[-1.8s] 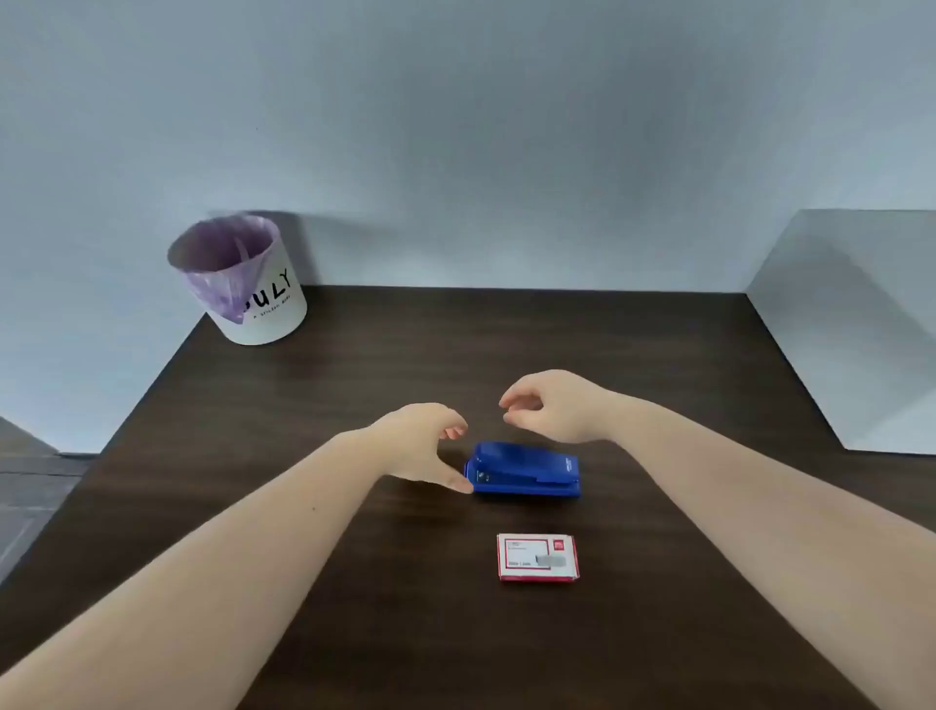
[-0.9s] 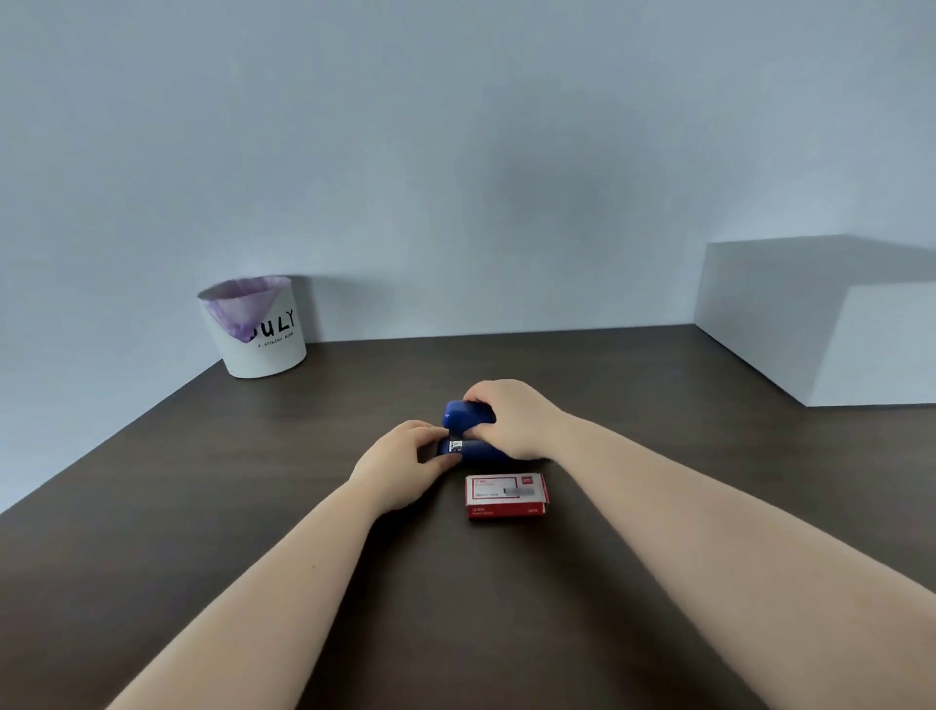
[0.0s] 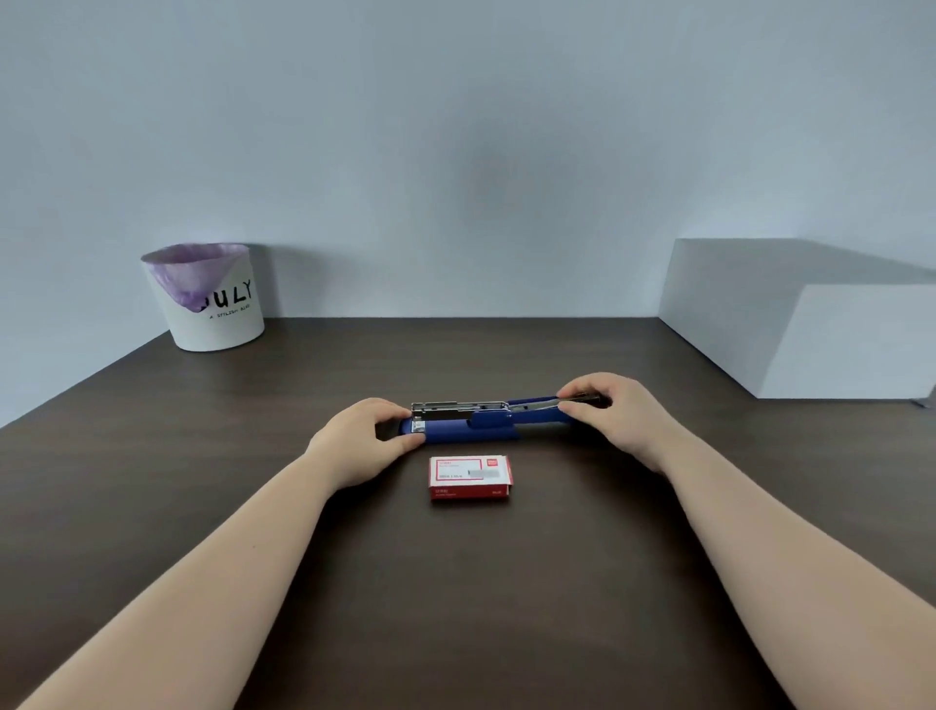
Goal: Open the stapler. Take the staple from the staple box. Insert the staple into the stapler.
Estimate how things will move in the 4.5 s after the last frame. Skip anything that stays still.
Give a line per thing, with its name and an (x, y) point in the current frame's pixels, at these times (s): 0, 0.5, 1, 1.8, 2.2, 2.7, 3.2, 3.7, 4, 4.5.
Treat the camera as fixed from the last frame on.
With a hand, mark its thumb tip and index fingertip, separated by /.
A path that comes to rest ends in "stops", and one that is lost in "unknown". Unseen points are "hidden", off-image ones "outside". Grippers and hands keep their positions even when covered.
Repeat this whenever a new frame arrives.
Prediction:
red and white staple box: (469, 476) (469, 476) (471, 474) (455, 448) (454, 449) (456, 450) (457, 449) (458, 454) stops
small strip of silver staples: hidden hidden hidden (519, 450) (517, 455) (513, 452) (532, 414) (497, 426) (488, 428) (482, 392)
left hand: (419, 433)/(412, 413) (397, 412)/(394, 385) (471, 494)/(467, 444) (450, 471)/(443, 433) (449, 473)/(446, 433) (454, 471)/(450, 433) (453, 471)/(447, 432) (459, 477)/(454, 435) (464, 481)/(458, 439) (386, 400)/(397, 396)
right hand: (562, 407)/(559, 399) (553, 403)/(552, 373) (496, 486)/(486, 446) (540, 471)/(535, 440) (532, 444)/(511, 442) (520, 441)/(493, 453) (538, 414)/(533, 418) (503, 431)/(495, 428) (497, 430)/(487, 428) (492, 390)/(478, 391)

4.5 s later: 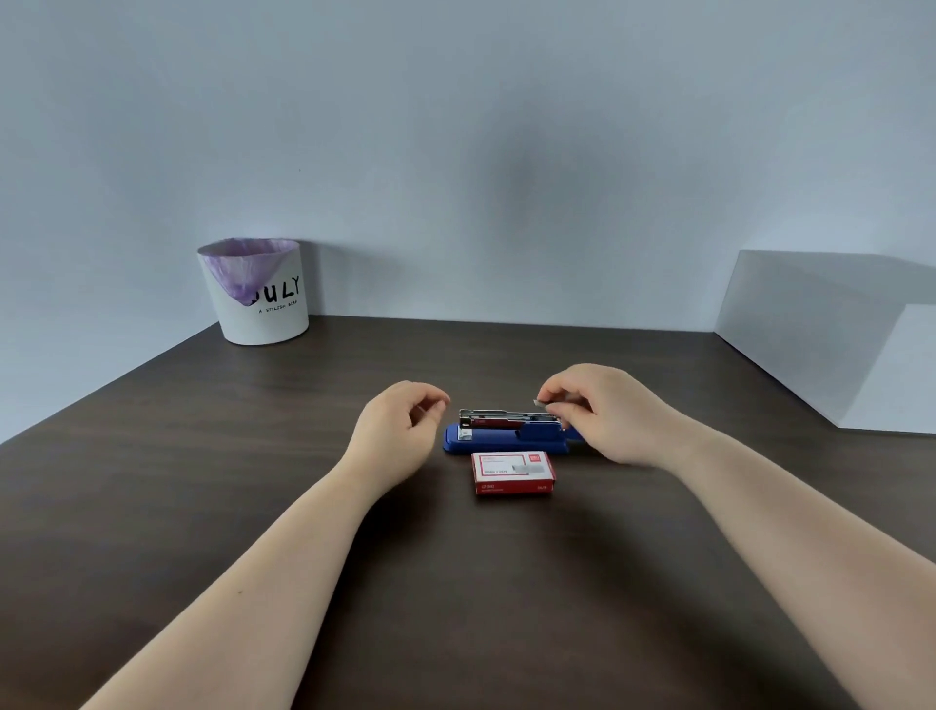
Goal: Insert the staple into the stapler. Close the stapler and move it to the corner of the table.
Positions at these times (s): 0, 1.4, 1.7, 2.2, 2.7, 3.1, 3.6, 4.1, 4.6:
blue stapler: (521, 432) (511, 430) (501, 433) (513, 433) (527, 433) (524, 430) (499, 420) (506, 422) (546, 409)
left hand: (437, 406)/(448, 402) (463, 442)/(466, 420) (464, 441)/(465, 418) (465, 441)/(466, 420) (464, 441)/(464, 418) (462, 439)/(458, 415) (461, 437)/(459, 412) (463, 438)/(459, 413) (494, 390)/(493, 384)
right hand: (551, 402)/(535, 402) (540, 410)/(522, 420) (521, 415)/(499, 421) (525, 423)/(517, 400) (609, 442)/(611, 423) (588, 392)/(576, 340) (491, 410)/(479, 383) (541, 425)/(528, 407) (573, 423)/(579, 413)

